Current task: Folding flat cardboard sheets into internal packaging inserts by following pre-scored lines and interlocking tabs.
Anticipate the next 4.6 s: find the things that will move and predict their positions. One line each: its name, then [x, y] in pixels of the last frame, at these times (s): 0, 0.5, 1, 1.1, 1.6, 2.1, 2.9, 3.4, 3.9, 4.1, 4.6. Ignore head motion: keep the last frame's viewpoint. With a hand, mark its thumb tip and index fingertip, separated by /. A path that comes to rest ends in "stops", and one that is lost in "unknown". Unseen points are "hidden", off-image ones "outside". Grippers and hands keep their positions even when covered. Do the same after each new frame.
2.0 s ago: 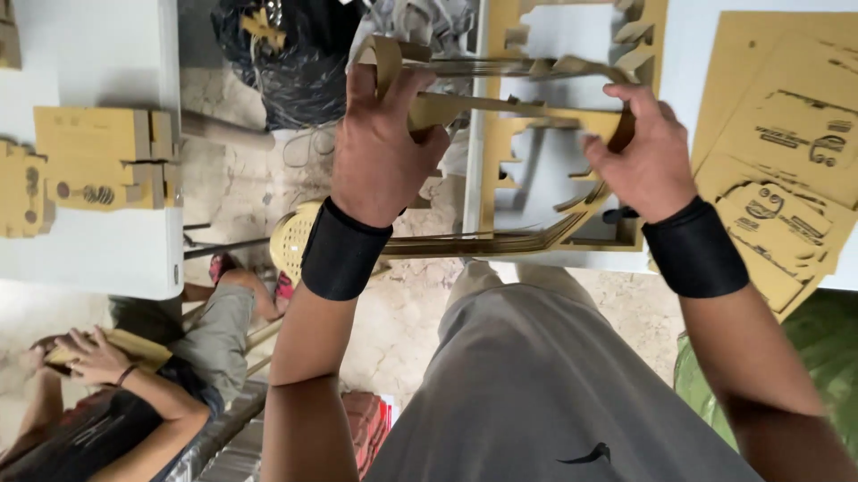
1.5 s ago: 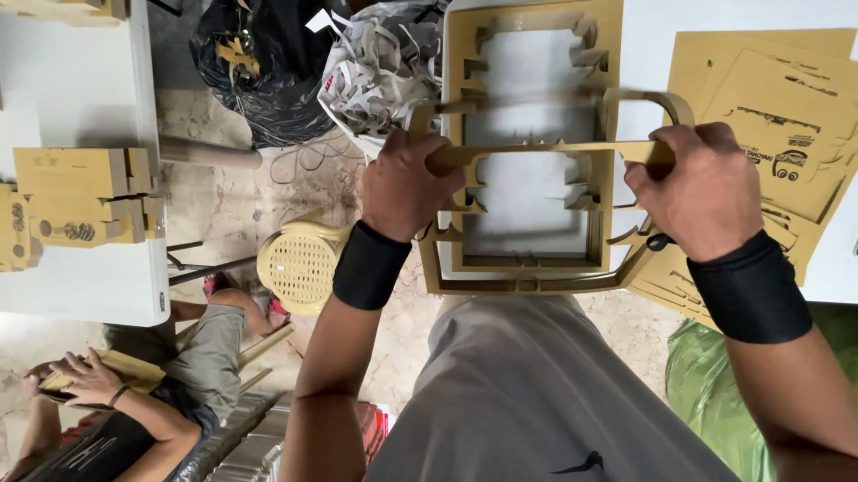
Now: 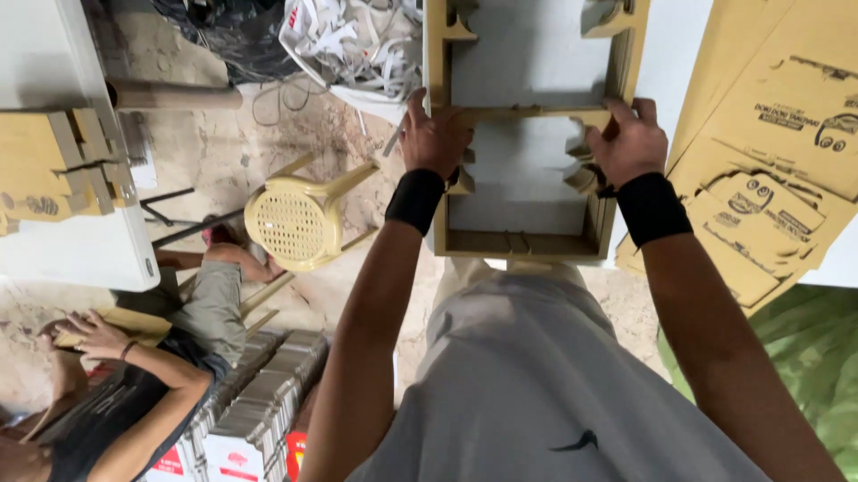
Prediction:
cardboard cutout frame: hidden hidden hidden hidden hidden hidden hidden [762, 163] [762, 163] [762, 163] [741, 180]
left hand: [466, 136]/[462, 111] [473, 137]/[466, 115] [473, 136]/[467, 115] [473, 136]/[467, 116] [475, 134]/[465, 113] [472, 134]/[464, 110] [473, 155]/[436, 110] [562, 259]/[560, 239] [617, 309]/[626, 304] [658, 270]/[672, 260] [710, 185]/[712, 158]
right hand: [592, 131]/[606, 103] [596, 129]/[608, 110] [575, 123]/[582, 112] [576, 117]/[583, 116] [577, 117]/[580, 105] [602, 124]/[614, 104] [650, 169]/[679, 142] [758, 296]/[783, 305] [761, 309]/[783, 307] [806, 283]/[840, 277] [829, 225]/[850, 210]

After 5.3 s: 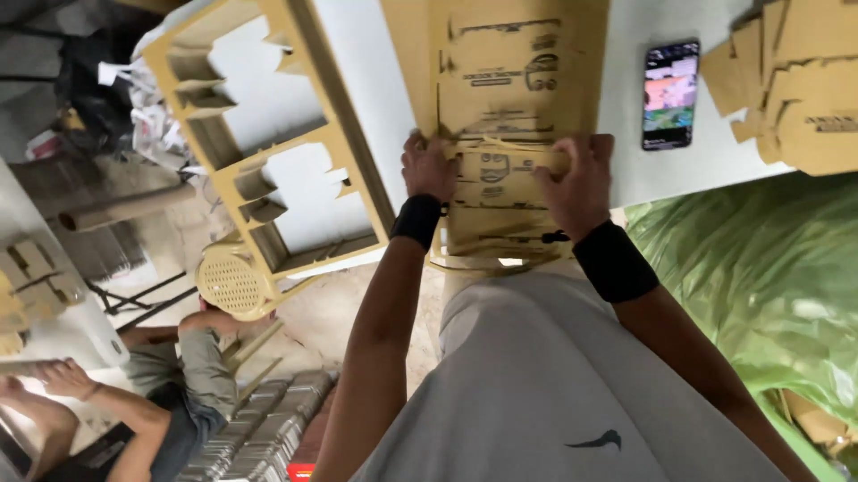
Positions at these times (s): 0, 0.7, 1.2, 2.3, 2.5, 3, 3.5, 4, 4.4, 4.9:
cardboard cutout frame: [507, 145] [505, 137] [511, 136] [462, 159] [372, 180] [204, 201] [245, 161] [281, 149] [284, 151] [268, 155]
left hand: [457, 160]/[445, 144] [447, 163]/[440, 141] [459, 156]/[446, 140] [348, 225]/[332, 203] [262, 252]/[216, 244] [133, 253]/[101, 246] [196, 194]/[180, 181] [242, 182]/[227, 169] [244, 183]/[238, 164] [206, 222]/[192, 213]
right hand: [547, 168]/[563, 149] [571, 162]/[577, 141] [572, 157]/[580, 142] [567, 153]/[567, 127] [473, 168]/[451, 146] [260, 191]/[234, 180] [285, 153]/[266, 135] [318, 149]/[320, 132] [318, 149]/[322, 134] [309, 150]/[305, 148]

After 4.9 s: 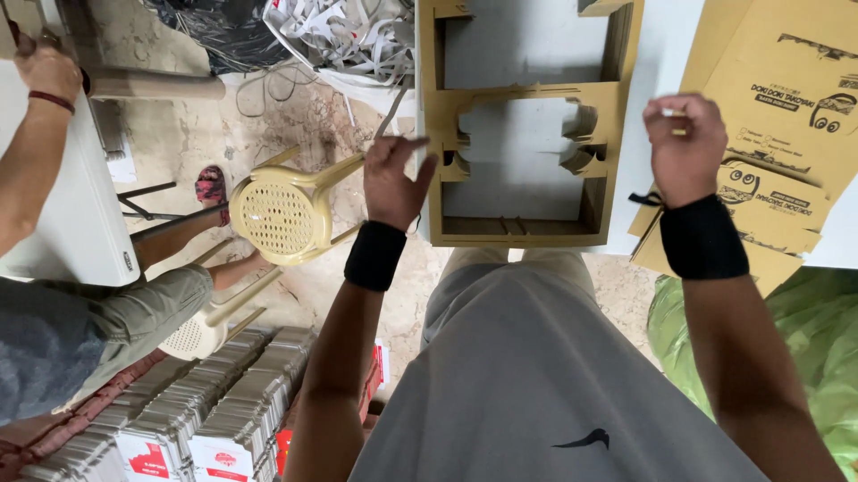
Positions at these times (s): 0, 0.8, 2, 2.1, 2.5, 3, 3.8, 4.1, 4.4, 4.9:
left hand: [436, 152]/[427, 135] [446, 176]/[439, 169] [492, 251]/[496, 245] [488, 247]/[492, 245] [483, 244]/[478, 244] [476, 250]/[478, 240] [447, 242]/[464, 242] [447, 242]/[462, 236] [452, 238]/[462, 236] [454, 237]/[464, 235]
right hand: [641, 110]/[646, 107] [596, 172]/[604, 162] [586, 170]/[586, 162] [582, 170]/[583, 159] [574, 165]/[585, 157] [592, 168]/[594, 163] [588, 170]/[597, 164] [590, 171]/[597, 162] [587, 179]/[606, 158] [583, 119]/[605, 76]

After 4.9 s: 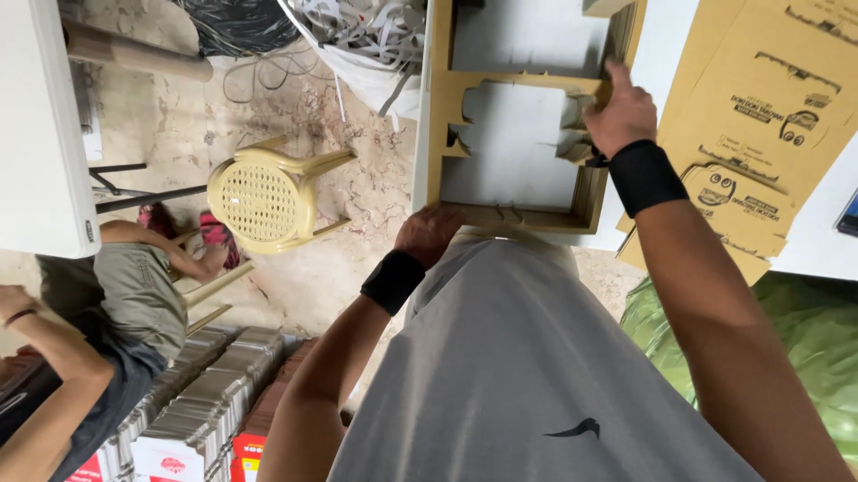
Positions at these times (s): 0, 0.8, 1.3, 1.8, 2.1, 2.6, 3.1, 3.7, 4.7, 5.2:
bunch of printed cardboard box blanks: [724, 221] [724, 221] [724, 221] [724, 221] [724, 221] [724, 221] [724, 221] [712, 232] [770, 255] [741, 243]
left hand: [454, 222]/[464, 221] [455, 224]/[462, 223] [458, 226]/[467, 220] [455, 221]/[466, 217] [464, 219]/[464, 214] [499, 245]/[513, 236] [635, 276]/[629, 260] [658, 244]/[621, 239] [733, 256]/[717, 243] [714, 246]/[699, 228]
right hand: [588, 111]/[610, 71] [589, 85]/[620, 54] outside unknown

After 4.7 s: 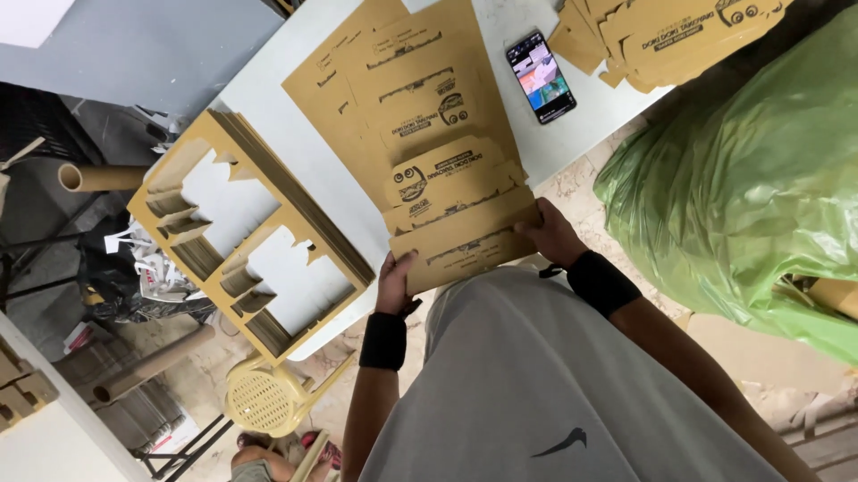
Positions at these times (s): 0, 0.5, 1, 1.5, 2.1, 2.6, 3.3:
bunch of printed cardboard box blanks: [459, 217] [420, 233] [392, 235] [470, 161] [734, 249] [632, 115] outside
left hand: [419, 248]/[415, 242] [386, 261]/[381, 252] [358, 272]/[348, 252] [400, 224]/[398, 199] [543, 220]/[547, 211] [555, 87]/[511, 100] [561, 234]/[565, 237]
right hand: [510, 226]/[527, 212] [491, 214]/[493, 216] [491, 212]/[497, 196] [506, 282]/[500, 232] [718, 295]/[748, 274] [661, 135]/[647, 110] [593, 214]/[554, 182]

